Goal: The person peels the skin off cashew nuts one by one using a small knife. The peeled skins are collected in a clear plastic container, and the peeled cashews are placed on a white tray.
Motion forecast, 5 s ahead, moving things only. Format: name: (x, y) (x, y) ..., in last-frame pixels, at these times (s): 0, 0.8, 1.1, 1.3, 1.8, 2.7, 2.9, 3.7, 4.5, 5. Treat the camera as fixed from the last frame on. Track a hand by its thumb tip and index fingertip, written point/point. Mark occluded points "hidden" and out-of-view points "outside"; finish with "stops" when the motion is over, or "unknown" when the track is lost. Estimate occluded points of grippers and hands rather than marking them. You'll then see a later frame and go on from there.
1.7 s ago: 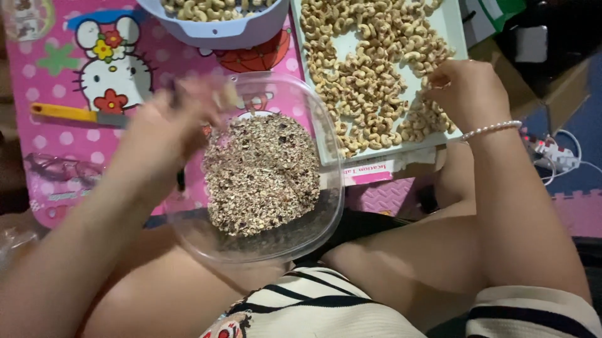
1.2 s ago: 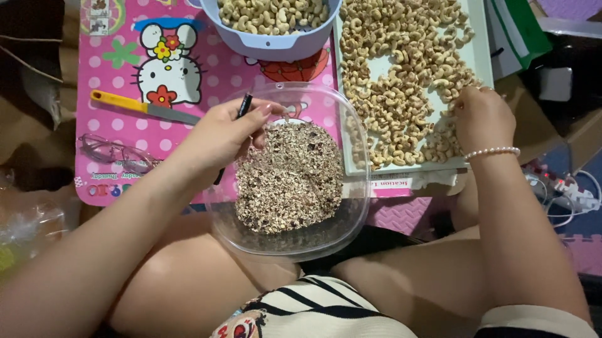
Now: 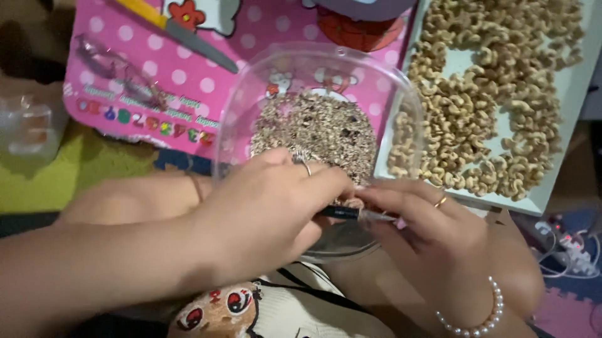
small black-handled knife: (340, 213) (309, 193) (310, 192) (311, 189) (309, 183) (310, 186) (308, 176) (306, 183) (307, 189) (307, 179)
cashew nut with patchy skin: (355, 202) (338, 187) (340, 190) (342, 190) (344, 190) (343, 188) (336, 192) (339, 190) (345, 192) (338, 200)
left hand: (315, 218)/(335, 203) (294, 195)/(307, 185) (301, 196)/(306, 184) (307, 193)/(309, 183) (307, 186)/(306, 176) (310, 188)/(306, 177) (309, 183)/(305, 171) (306, 186)/(301, 175) (309, 194)/(302, 179) (305, 190)/(300, 169)
right hand: (368, 215)/(362, 199) (343, 193)/(343, 188) (344, 193)/(343, 192) (347, 195)/(344, 195) (350, 193)/(350, 195) (349, 190)/(348, 194) (340, 192)/(339, 194) (344, 193)/(344, 195) (350, 194)/(347, 194) (346, 202)/(344, 198)

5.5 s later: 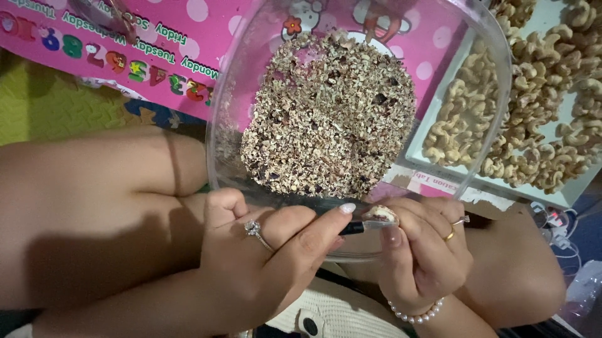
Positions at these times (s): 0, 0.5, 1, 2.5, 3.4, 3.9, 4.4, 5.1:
small black-handled knife: (346, 228) (352, 223) (350, 220) (374, 244) (371, 236) (359, 211) (358, 228) (355, 231)
cashew nut with patchy skin: (383, 215) (382, 211) (382, 212) (423, 226) (414, 224) (384, 225) (402, 218) (398, 223)
left hand: (345, 233)/(343, 210) (349, 232)/(346, 209) (349, 226)/(347, 201) (371, 247)/(361, 233) (375, 240)/(354, 221) (362, 222)/(349, 205) (359, 232)/(344, 216) (356, 235)/(346, 210)
right hand: (394, 227)/(378, 214) (391, 222)/(382, 213) (392, 223)/(380, 213) (433, 243)/(387, 235) (425, 242)/(386, 236) (400, 236)/(373, 236) (411, 234)/(382, 227) (404, 238)/(377, 233)

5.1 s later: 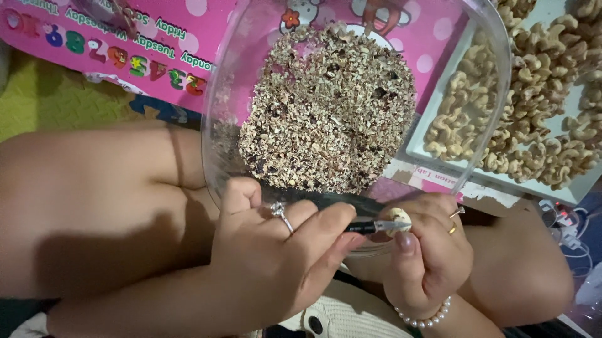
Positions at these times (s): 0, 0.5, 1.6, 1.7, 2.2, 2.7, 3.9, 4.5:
small black-handled knife: (356, 227) (350, 201) (373, 240) (372, 240) (371, 236) (364, 234) (347, 242) (349, 232)
cashew nut with patchy skin: (399, 220) (395, 225) (424, 237) (423, 237) (404, 234) (413, 235) (387, 255) (396, 254)
left hand: (356, 232)/(347, 207) (353, 212)/(345, 195) (382, 248)/(368, 213) (379, 248)/(367, 212) (374, 241)/(365, 209) (366, 241)/(358, 211) (378, 251)/(387, 232) (386, 246)/(392, 222)
right hand: (405, 235)/(378, 230) (406, 238)/(376, 239) (438, 249)/(399, 265) (437, 249)/(398, 270) (416, 251)/(380, 267) (423, 249)/(387, 263) (401, 259)/(387, 253) (377, 264)/(390, 231)

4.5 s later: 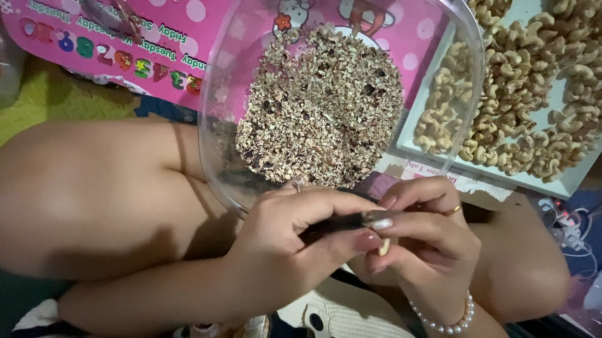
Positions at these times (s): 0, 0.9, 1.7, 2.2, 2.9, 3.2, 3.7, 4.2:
small black-handled knife: (339, 223) (366, 224) (371, 220) (377, 216) (386, 207) (381, 197) (342, 216) (372, 226)
cashew nut with patchy skin: (384, 244) (405, 226) (406, 222) (416, 214) (425, 201) (421, 196) (418, 229) (407, 219)
left hand: (372, 235)/(379, 214) (359, 223)/(360, 210) (375, 215)/(362, 207) (387, 220)/(372, 195) (390, 210)/(380, 193) (380, 205)/(376, 184) (346, 235)/(352, 219) (369, 233)/(357, 236)
right hand: (368, 255)/(379, 224) (389, 245)/(408, 205) (393, 239)/(416, 207) (405, 232)/(427, 201) (409, 214)/(432, 189) (405, 209)/(431, 184) (396, 245)/(435, 215) (388, 247)/(424, 210)

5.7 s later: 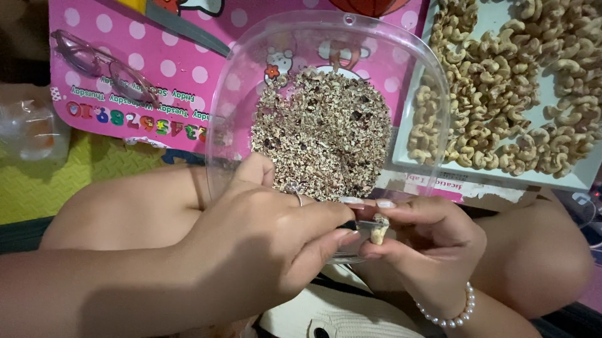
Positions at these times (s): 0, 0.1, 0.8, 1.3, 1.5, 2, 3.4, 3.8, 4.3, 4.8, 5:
small black-handled knife: (346, 225) (345, 228) (361, 222) (367, 214) (365, 208) (367, 236) (356, 212) (359, 221) (360, 218) (362, 212) (361, 211)
cashew nut with patchy skin: (379, 229) (377, 229) (394, 221) (400, 212) (401, 211) (404, 221) (401, 215) (397, 213) stops
left hand: (345, 238)/(333, 234) (344, 240)/(328, 246) (360, 233)/(360, 213) (365, 224)/(362, 215) (370, 220)/(370, 208) (376, 247)/(351, 256) (359, 224)/(358, 221) (364, 234)/(341, 233) (364, 229)/(344, 232) (362, 224)/(353, 223) (367, 222)/(350, 238)
right hand: (366, 251)/(390, 213) (366, 248)/(389, 211) (380, 240)/(408, 212) (389, 232)/(409, 203) (392, 235)/(412, 205) (399, 247)/(416, 211) (408, 236)/(395, 199) (405, 231)/(394, 199) (405, 235)/(393, 201) (399, 234)/(393, 199) (398, 233)/(394, 198)

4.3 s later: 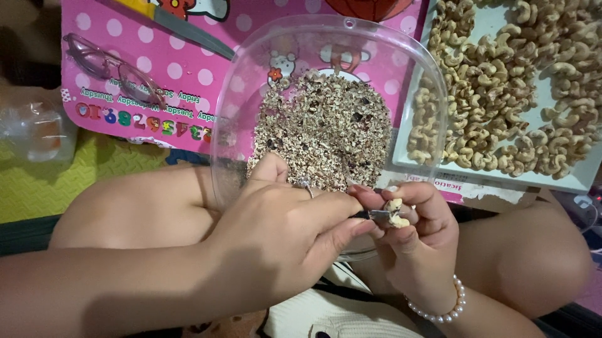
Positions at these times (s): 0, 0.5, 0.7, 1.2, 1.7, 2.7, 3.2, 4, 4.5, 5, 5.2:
small black-handled knife: (359, 215) (361, 209) (361, 208) (360, 204) (356, 216) (347, 214) (343, 203) (344, 209) (328, 174) (344, 179) (338, 183)
cashew nut with patchy skin: (396, 212) (395, 210) (395, 210) (391, 208) (389, 217) (381, 218) (380, 216) (379, 212) (376, 201) (381, 203) (384, 204)
left hand: (363, 225)/(344, 229) (361, 220)/(352, 220) (366, 218)/(350, 235) (369, 210)/(338, 233) (356, 226)/(342, 217) (345, 222)/(332, 209) (341, 209)/(319, 207) (347, 217)/(319, 214) (357, 205)/(335, 185) (369, 198)/(339, 197) (373, 189)/(342, 195)
right hand: (403, 232)/(392, 200) (398, 231)/(392, 198) (397, 231)/(393, 197) (394, 226)/(394, 196) (386, 237)/(396, 199) (370, 238)/(388, 208) (373, 236)/(383, 206) (380, 229)/(381, 202) (379, 211)/(375, 201) (364, 208)/(372, 182) (367, 208)/(386, 192)

